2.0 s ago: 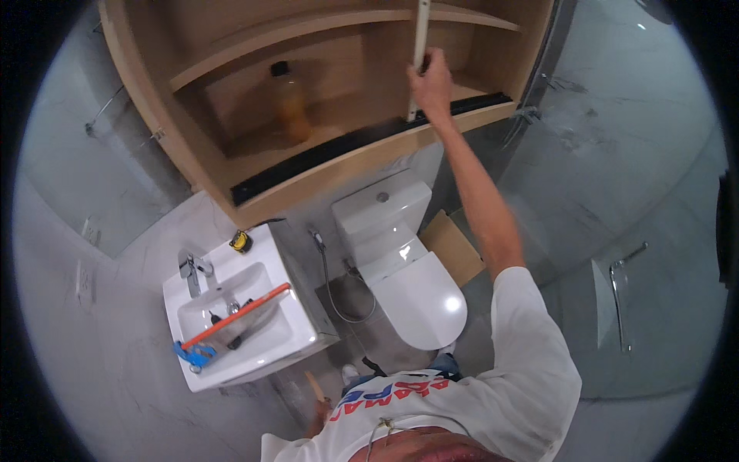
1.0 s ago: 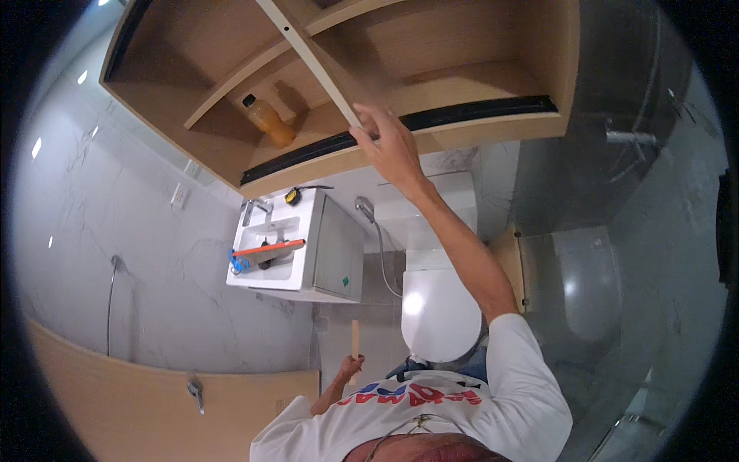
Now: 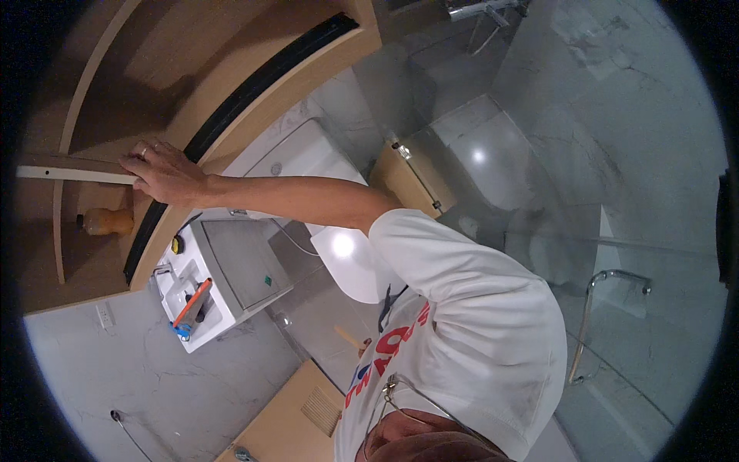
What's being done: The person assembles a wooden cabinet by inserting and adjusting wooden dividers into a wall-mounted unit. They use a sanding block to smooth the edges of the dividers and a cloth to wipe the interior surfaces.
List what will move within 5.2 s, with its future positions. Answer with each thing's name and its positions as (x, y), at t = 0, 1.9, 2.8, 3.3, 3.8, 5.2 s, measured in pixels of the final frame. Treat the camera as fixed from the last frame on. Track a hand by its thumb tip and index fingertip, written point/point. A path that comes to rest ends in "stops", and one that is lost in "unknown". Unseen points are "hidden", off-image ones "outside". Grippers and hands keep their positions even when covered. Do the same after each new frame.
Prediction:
wood-grain edge banding strip: (349, 337) (348, 342) (317, 311) (311, 307) (310, 314) (154, 325)
left hand: (361, 338)/(365, 340) (364, 339)/(366, 341) (332, 318)/(334, 319) (322, 313)/(325, 314) (321, 318)/(325, 321) (190, 342)/(186, 306)
right hand: (136, 186)/(126, 160) (154, 171)/(143, 151) (123, 122)/(118, 94) (124, 107)/(126, 85) (123, 99)/(126, 81) (184, 171)/(188, 149)

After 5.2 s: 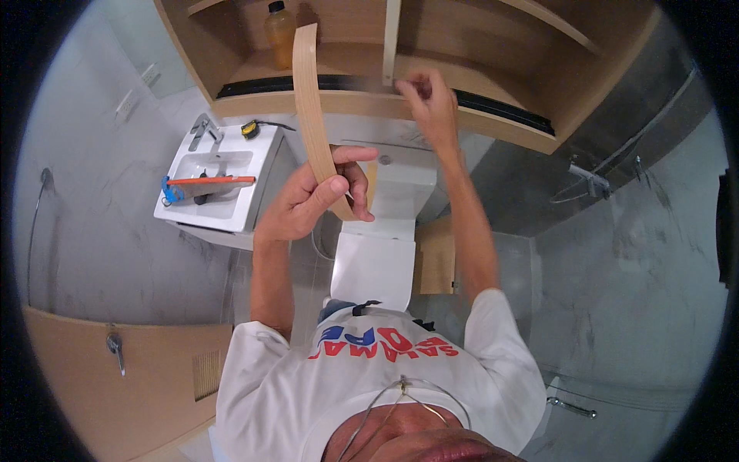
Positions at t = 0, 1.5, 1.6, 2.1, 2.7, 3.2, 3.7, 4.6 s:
wood-grain edge banding strip: (314, 133) (411, 22) (417, 19) (416, 12) (415, 7) outside stops
left hand: (341, 182)/(375, 156) outside outside outside outside outside outside outside
right hand: (399, 90)/(409, 83) (410, 61)/(409, 59) (414, 61)/(411, 60) (408, 62)/(409, 62) (405, 67)/(407, 65) (405, 65)/(416, 61) stops

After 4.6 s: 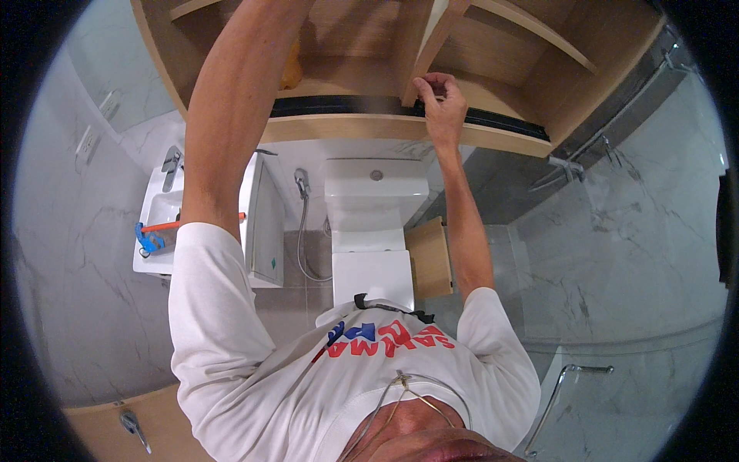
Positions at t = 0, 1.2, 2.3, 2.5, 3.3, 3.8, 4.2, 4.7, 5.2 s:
wood-grain edge banding strip: (454, 14) (461, 21) (464, 8) (456, 10) outside outside outside outside outside
right hand: (417, 80)/(424, 80) (413, 84)/(435, 84) (418, 70)/(436, 68) (417, 69)/(436, 67) (418, 52)/(433, 53) (420, 41)/(438, 43) (425, 22)/(444, 24) outside outside

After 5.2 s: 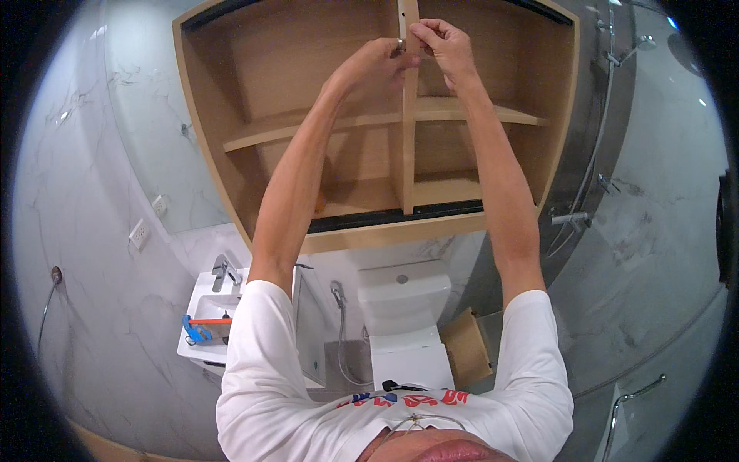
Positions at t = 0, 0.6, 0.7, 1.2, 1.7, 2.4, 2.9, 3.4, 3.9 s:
left hand: (414, 62)/(400, 70) (411, 24)/(407, 22) (410, 26)/(407, 25) (411, 25)/(406, 24) (408, 21)/(409, 22) (406, 22)/(401, 23) (411, 23)/(405, 27) (409, 24)/(403, 29) (403, 20)/(405, 23)
right hand: (412, 26)/(412, 24) (421, 22)/(421, 18) (420, 42)/(422, 35) (401, 86)/(423, 80) (410, 72)/(425, 68) outside outside/(417, 1) stops

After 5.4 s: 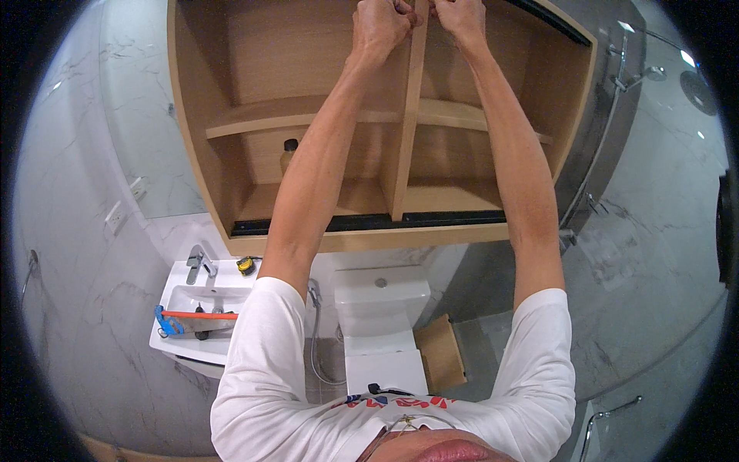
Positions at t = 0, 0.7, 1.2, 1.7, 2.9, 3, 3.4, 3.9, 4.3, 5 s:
wood-grain edge banding strip: (413, 90) (409, 93) (406, 97) (408, 107) (440, 115) (409, 108) (408, 118) stops
left hand: (414, 16)/(406, 15) outside outside outside (434, 103)/(429, 99) (410, 95)/(405, 91) (365, 313)/(347, 302) (317, 461)/(300, 452) outside unknown
right hand: outside outside outside outside (431, 146)/(431, 139) (410, 139)/(409, 130) (391, 171)/(401, 160) (332, 358)/(341, 342) outside unknown

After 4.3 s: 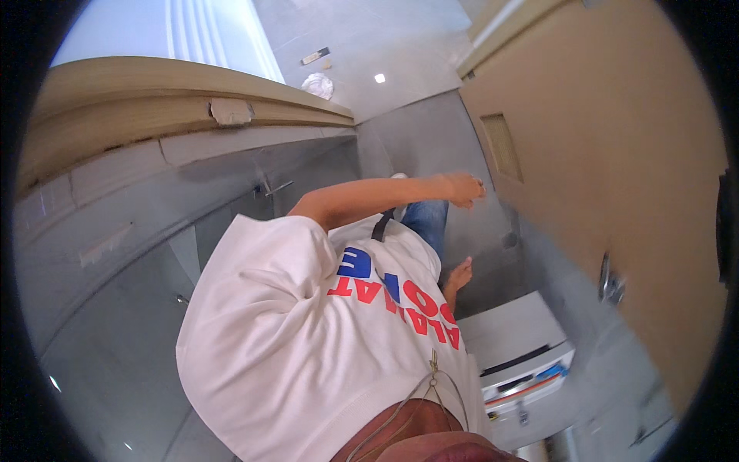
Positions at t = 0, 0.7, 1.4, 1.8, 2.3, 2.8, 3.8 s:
white cloth: (318, 85) (318, 85) (318, 85) (319, 93) (343, 56) (380, 42) (361, 176)
flat beige and black sanding block: (315, 55) (315, 55) (315, 55) (316, 63) (317, 61) (333, 63) (361, 214)
left hand: (468, 212)/(478, 200) (375, 75)/(371, 76) (329, 94)/(319, 92) (327, 98)/(321, 96) (356, 66)/(352, 71) (367, 42)/(376, 52) (363, 199)/(364, 195)
right hand: (470, 259)/(462, 265) (430, 59)/(430, 58) (345, 55)/(342, 51) (341, 62)/(335, 56) (334, 63)/(327, 57) (348, 57)/(350, 54) (369, 157)/(358, 164)

